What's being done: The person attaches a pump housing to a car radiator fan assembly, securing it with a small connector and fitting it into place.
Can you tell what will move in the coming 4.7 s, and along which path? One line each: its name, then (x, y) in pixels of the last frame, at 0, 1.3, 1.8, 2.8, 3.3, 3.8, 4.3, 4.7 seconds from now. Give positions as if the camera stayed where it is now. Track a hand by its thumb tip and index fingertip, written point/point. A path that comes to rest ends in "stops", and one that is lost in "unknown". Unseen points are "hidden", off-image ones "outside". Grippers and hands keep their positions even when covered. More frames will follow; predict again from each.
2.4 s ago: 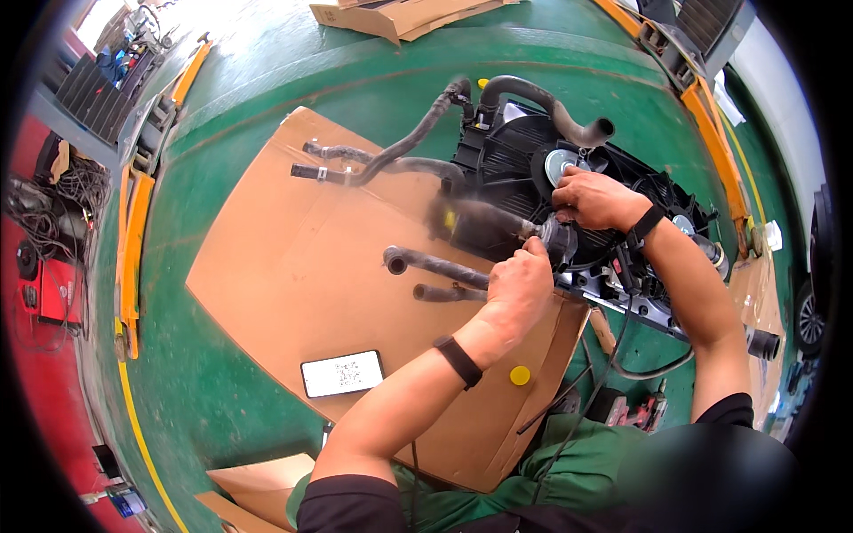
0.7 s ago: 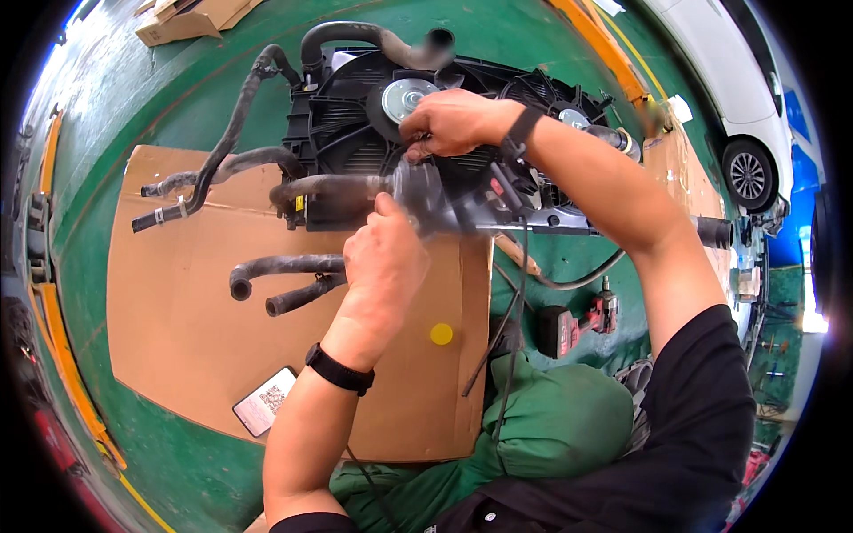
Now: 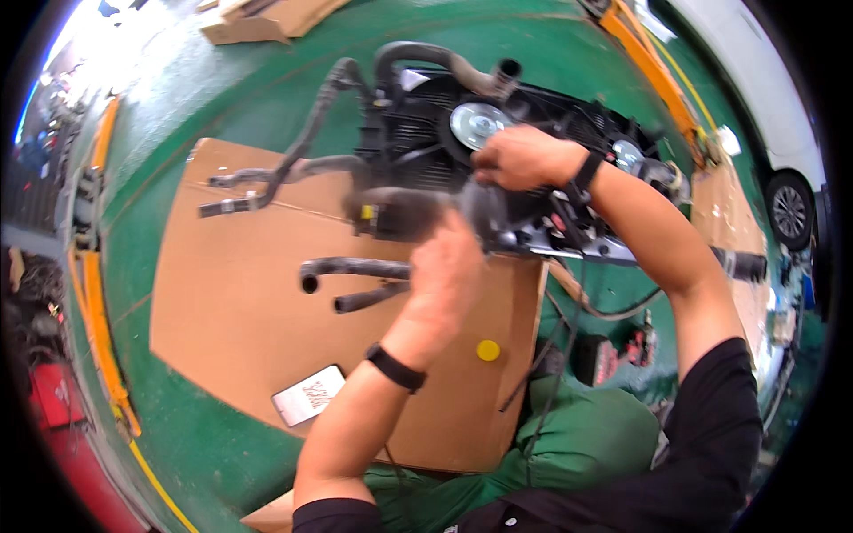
left hand: (458, 242)/(450, 228) (467, 244)/(457, 229) (463, 249)/(445, 230) (465, 248)/(445, 227) (465, 249)/(448, 234) (464, 245)/(446, 232) (462, 249)/(445, 230) (486, 244)/(448, 230)
right hand: (482, 180)/(487, 170) (487, 179)/(484, 165) (479, 183)/(488, 174) (482, 164)/(487, 162) (475, 183)/(476, 171) (476, 175)/(486, 169) (478, 177)/(483, 170) (488, 175)/(504, 172)

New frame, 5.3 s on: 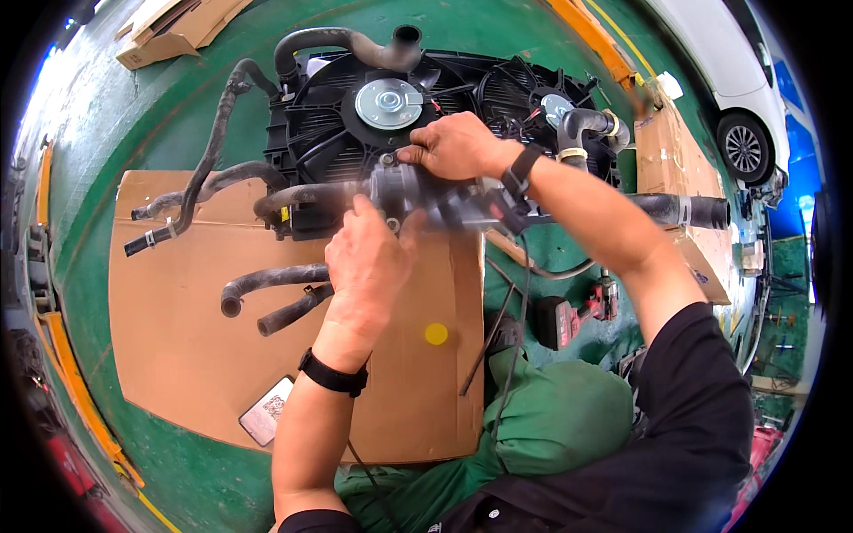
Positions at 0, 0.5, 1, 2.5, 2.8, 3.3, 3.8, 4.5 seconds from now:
small metal wrench: (397, 156) hidden hidden (408, 240) (405, 243) (417, 217) (422, 215) (423, 224)
left hand: (414, 218)/(366, 214) (416, 218)/(369, 217) (416, 217)/(368, 216) (384, 243)/(362, 217) (383, 242)/(361, 216) (391, 243)/(359, 211) (389, 232)/(361, 218) (400, 237)/(345, 210)
right hand: (401, 157)/(424, 152) (398, 152)/(422, 157) (398, 153)/(420, 158) (423, 241)/(432, 246) (417, 237)/(422, 243) (414, 229)/(435, 246) (416, 226)/(423, 244) (429, 238)/(448, 254)

